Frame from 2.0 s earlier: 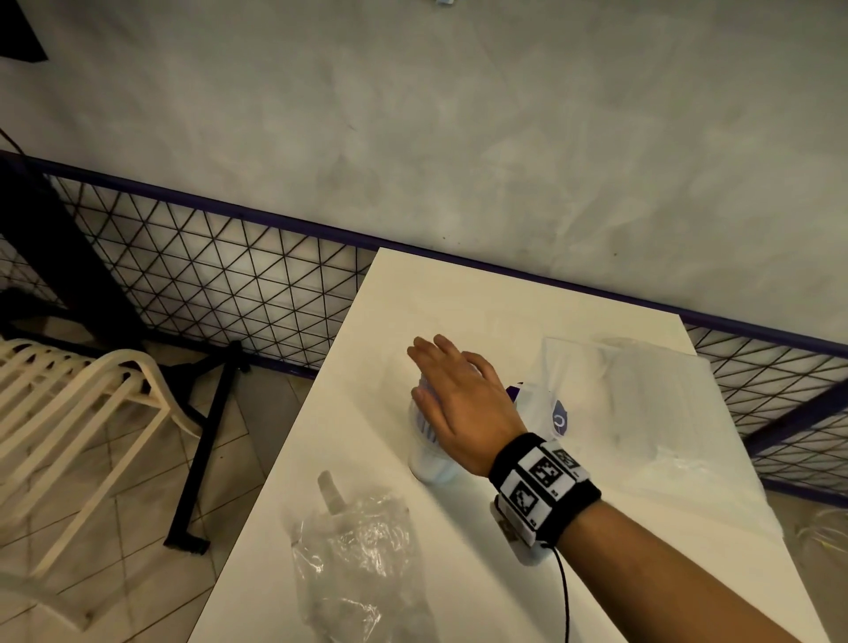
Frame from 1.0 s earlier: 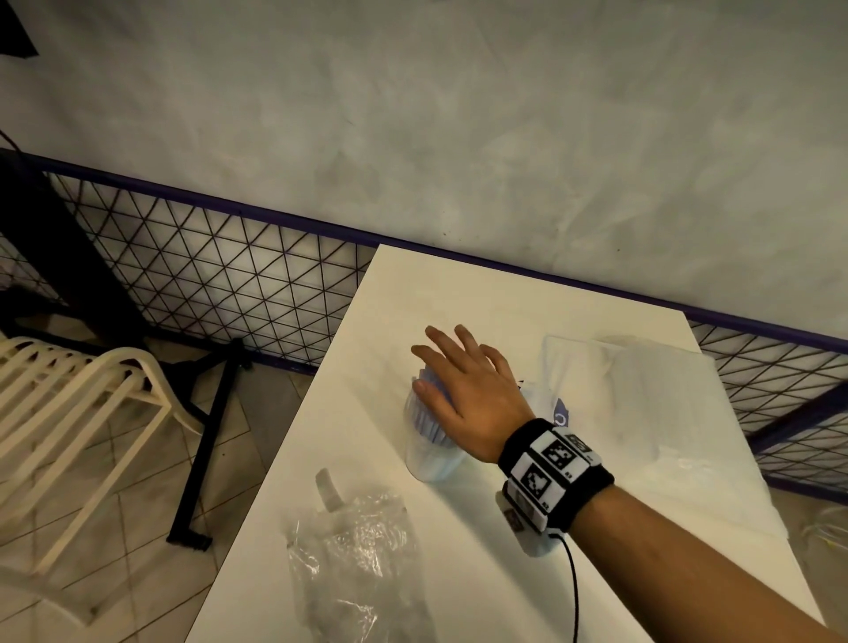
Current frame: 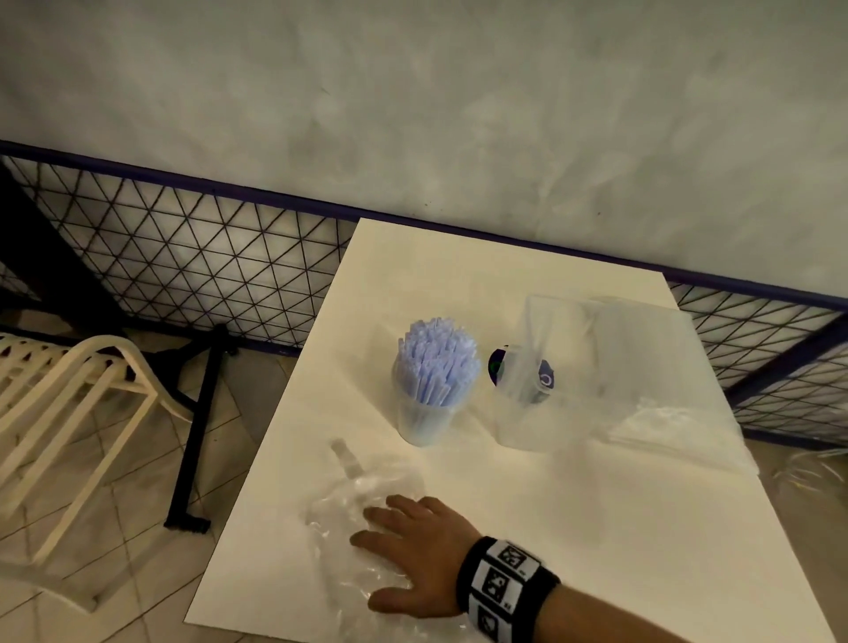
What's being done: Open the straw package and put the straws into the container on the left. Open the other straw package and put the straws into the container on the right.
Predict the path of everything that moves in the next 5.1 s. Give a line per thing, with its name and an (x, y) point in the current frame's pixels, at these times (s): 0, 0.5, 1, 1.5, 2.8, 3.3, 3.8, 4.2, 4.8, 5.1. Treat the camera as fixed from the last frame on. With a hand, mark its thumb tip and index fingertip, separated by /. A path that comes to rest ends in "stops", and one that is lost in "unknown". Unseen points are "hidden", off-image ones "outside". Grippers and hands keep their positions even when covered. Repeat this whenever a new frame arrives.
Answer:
zip bag of clear wrapped straws: (660, 378) (660, 378) (660, 378) hidden hidden (704, 473) (547, 487) (535, 487) (534, 467) (541, 456)

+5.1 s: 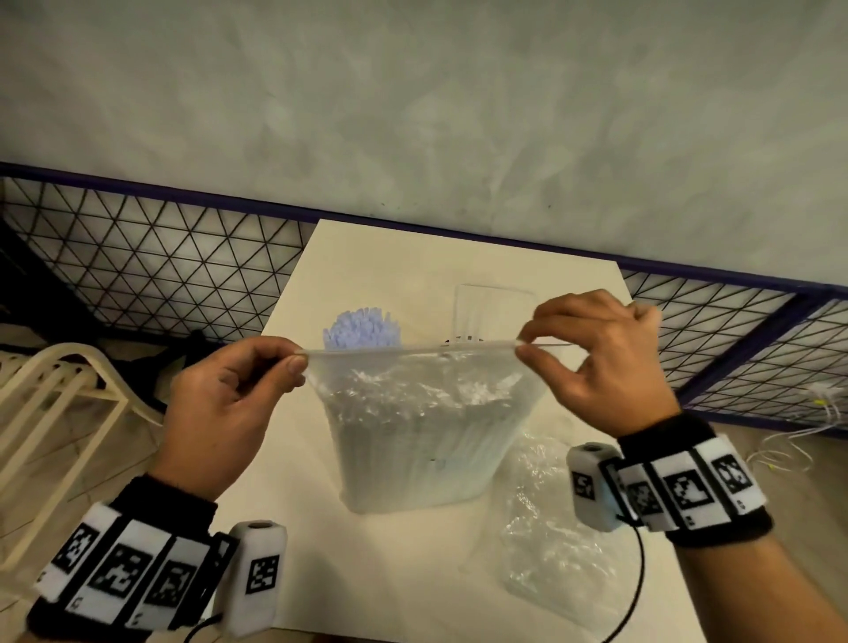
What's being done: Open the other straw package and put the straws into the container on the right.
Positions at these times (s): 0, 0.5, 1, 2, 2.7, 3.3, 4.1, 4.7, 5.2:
zip bag of clear wrapped straws: (421, 427) (431, 427) (427, 443) (427, 470) (432, 458) (433, 447) (438, 446) (438, 440) (433, 436)
left hand: (309, 361)/(304, 360) (357, 360)/(341, 350) (360, 431)/(391, 368) (364, 452)/(400, 418) (388, 508)/(368, 439) (379, 463)/(386, 437) (422, 503)/(383, 487) (435, 496)/(393, 494) (423, 506)/(381, 388)
right hand: (513, 345)/(517, 348) (514, 349)/(505, 355) (498, 461)/(453, 359) (489, 453)/(438, 429) (494, 491)/(504, 445) (488, 490)/(488, 443) (464, 511)/(488, 506) (464, 502)/(484, 507) (488, 468)/(489, 416)

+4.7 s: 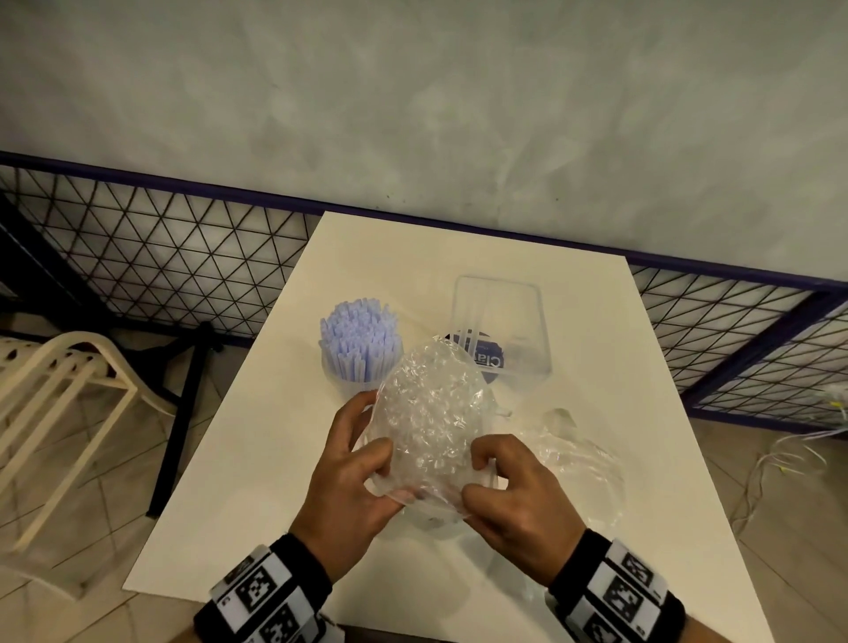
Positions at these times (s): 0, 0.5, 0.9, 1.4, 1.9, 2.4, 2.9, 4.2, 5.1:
zip bag of clear wrapped straws: (432, 431) (427, 427) (432, 445) (437, 451) (429, 456) (426, 450) (426, 451) (427, 432) (427, 425)
left hand: (427, 486)/(384, 484) (416, 497)/(376, 378) (422, 519)/(387, 386) (427, 516)/(411, 398) (421, 513)/(409, 399) (411, 504)/(406, 394) (412, 507)/(409, 396) (408, 471)/(391, 396) (397, 464)/(392, 384)
right hand: (457, 493)/(476, 499) (481, 460)/(483, 408) (501, 410)/(504, 404) (510, 428)/(466, 367) (484, 455)/(461, 392) (495, 483)/(463, 397) (458, 519)/(452, 388) (440, 499)/(442, 387) (437, 481)/(440, 393)

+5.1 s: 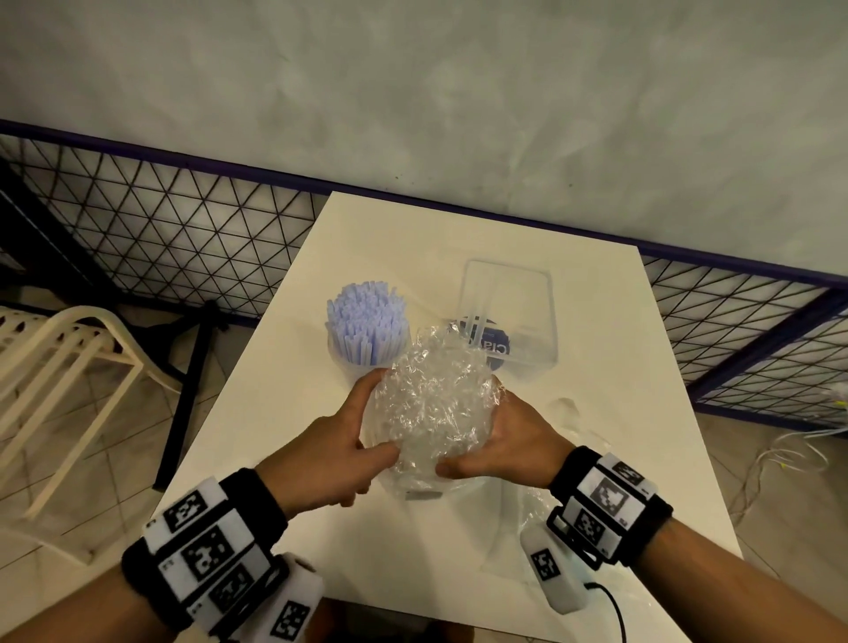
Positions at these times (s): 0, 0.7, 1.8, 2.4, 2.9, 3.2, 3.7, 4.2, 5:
zip bag of clear wrapped straws: (432, 411) (427, 424) (412, 419) (399, 420) (403, 426) (402, 427) (403, 421) stops
bunch of clear wrapped straws: hidden hidden hidden hidden (468, 399) (477, 382) (477, 359) (484, 338) (550, 211)
left hand: (402, 449)/(399, 369) (403, 487)/(385, 380) (411, 498)/(391, 418) (390, 475)/(372, 414) (397, 479)/(379, 416) (391, 481)/(379, 421) (402, 477)/(382, 406) stops
right hand: (440, 466)/(446, 379) (439, 491)/(447, 392) (424, 495)/(434, 385) (436, 437)/(445, 397) (451, 426)/(452, 402) (449, 399)/(458, 376) (445, 343)/(453, 326) (445, 323)/(468, 296) (504, 194)/(569, 130)

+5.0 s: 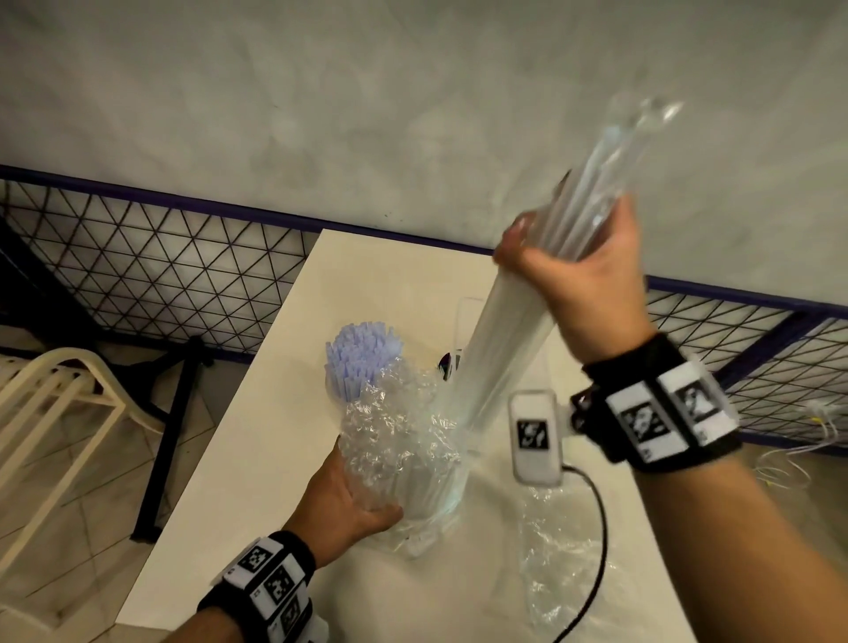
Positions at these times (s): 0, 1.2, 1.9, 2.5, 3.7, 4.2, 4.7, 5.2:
bunch of clear wrapped straws: (546, 272) (478, 358) (478, 358) (478, 358) (478, 358) (478, 358) (478, 358) hidden
bunch of clear wrapped straws: hidden hidden hidden (464, 423) (453, 379) (444, 366) (532, 273) (502, 349)
right hand: (499, 248)/(556, 195) (488, 348)/(455, 330) (435, 455)/(439, 407) (433, 441)/(450, 431) (428, 367)/(430, 353) (408, 361)/(411, 349) (527, 198)/(539, 181) (479, 311)/(516, 266)

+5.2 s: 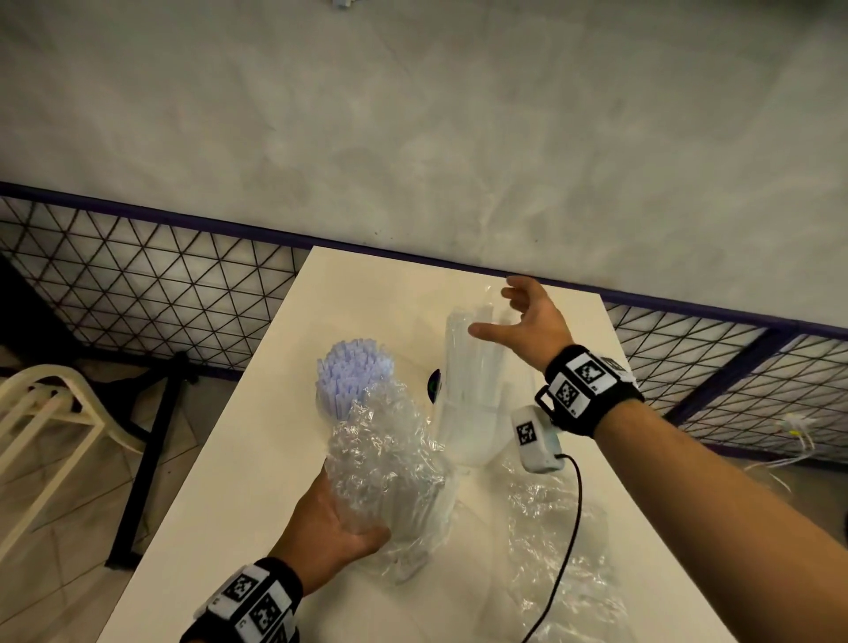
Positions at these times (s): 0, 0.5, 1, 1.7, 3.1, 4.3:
bunch of clear wrapped straws: hidden hidden hidden (435, 461) (461, 450) (523, 354)
right hand: (468, 328)/(504, 285) (458, 346)/(461, 289) (491, 333)/(476, 306) (428, 504)/(422, 443) (444, 446)/(443, 439) (501, 329)/(503, 322)

